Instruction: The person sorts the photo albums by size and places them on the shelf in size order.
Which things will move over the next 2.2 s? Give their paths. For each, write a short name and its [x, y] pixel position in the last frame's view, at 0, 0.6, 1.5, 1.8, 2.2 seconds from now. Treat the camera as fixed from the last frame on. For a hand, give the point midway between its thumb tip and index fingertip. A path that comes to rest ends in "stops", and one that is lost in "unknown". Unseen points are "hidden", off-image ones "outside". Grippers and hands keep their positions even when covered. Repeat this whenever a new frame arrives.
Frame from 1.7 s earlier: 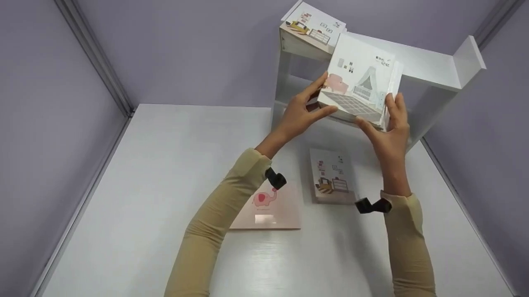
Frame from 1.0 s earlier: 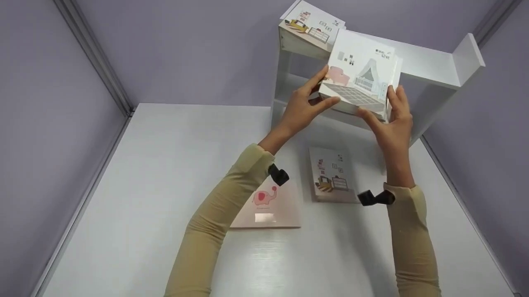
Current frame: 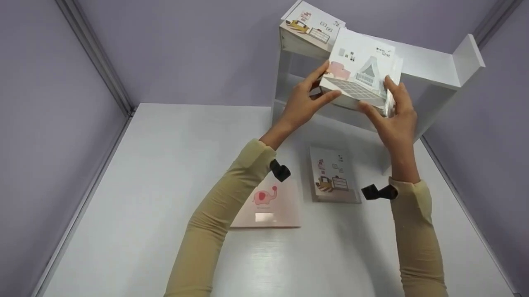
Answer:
right hand: [373, 91] [369, 89] [370, 82] [370, 80] [371, 77]

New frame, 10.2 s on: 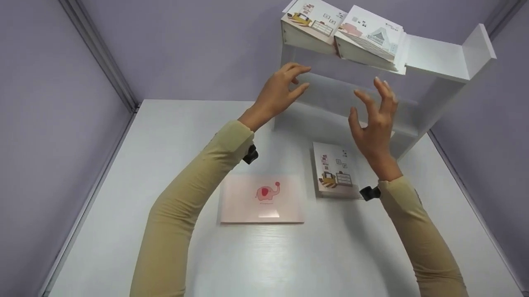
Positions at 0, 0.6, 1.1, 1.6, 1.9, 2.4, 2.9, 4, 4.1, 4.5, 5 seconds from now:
left hand: [311, 78] [310, 73] [303, 80] [295, 99] [295, 102] [298, 107] [300, 118] [310, 146] [310, 147] [312, 152] [314, 160]
right hand: [355, 99] [342, 107] [323, 128] [318, 140] [322, 141] [326, 143] [335, 149] [345, 158] [346, 159] [348, 162] [347, 165]

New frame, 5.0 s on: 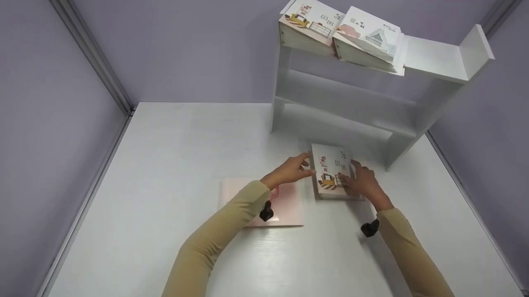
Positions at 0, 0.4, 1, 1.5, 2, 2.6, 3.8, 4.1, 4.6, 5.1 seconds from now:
album stack with yellow armchair cover: [335, 172] [335, 172] [335, 171] [335, 171] [335, 171] [335, 171] [337, 170] [339, 168] [342, 164] [343, 162]
left hand: [314, 162] [316, 169] [320, 172] [324, 176] [325, 179] [323, 178] [321, 178] [321, 176] stops
right hand: [346, 166] [345, 168] [348, 169] [349, 170] [348, 172] [349, 172] [351, 176] [351, 177] [354, 178] [356, 177]

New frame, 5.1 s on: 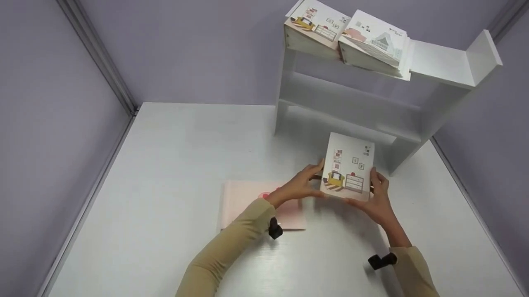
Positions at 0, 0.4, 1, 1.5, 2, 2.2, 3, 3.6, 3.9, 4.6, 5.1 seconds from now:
album stack with yellow armchair cover: [347, 167] [351, 165] [355, 162] [362, 160] [369, 158] [371, 157] [379, 154] [385, 150] [390, 147] [400, 142] [407, 138]
left hand: [326, 176] [328, 175] [330, 172] [337, 171] [342, 169] [343, 168] [349, 164] [352, 162] [356, 159] [361, 156] [366, 151]
right hand: [359, 181] [362, 180] [365, 179] [372, 179] [376, 178] [378, 178] [386, 175] [391, 174] [395, 171] [403, 168] [408, 165]

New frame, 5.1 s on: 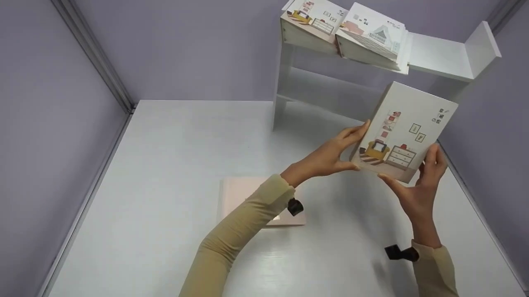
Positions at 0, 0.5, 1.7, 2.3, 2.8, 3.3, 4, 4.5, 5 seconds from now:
album stack with yellow armchair cover: [405, 132] [412, 124] [418, 115] [423, 110] [426, 104] [430, 100] [433, 94] [434, 89] [432, 86]
left hand: [364, 146] [371, 139] [375, 129] [378, 125] [384, 119] [390, 113] [400, 104] [406, 100] [410, 95]
right hand: [406, 159] [413, 153] [418, 144] [427, 140] [435, 135] [442, 130] [447, 120] [453, 114] [450, 111]

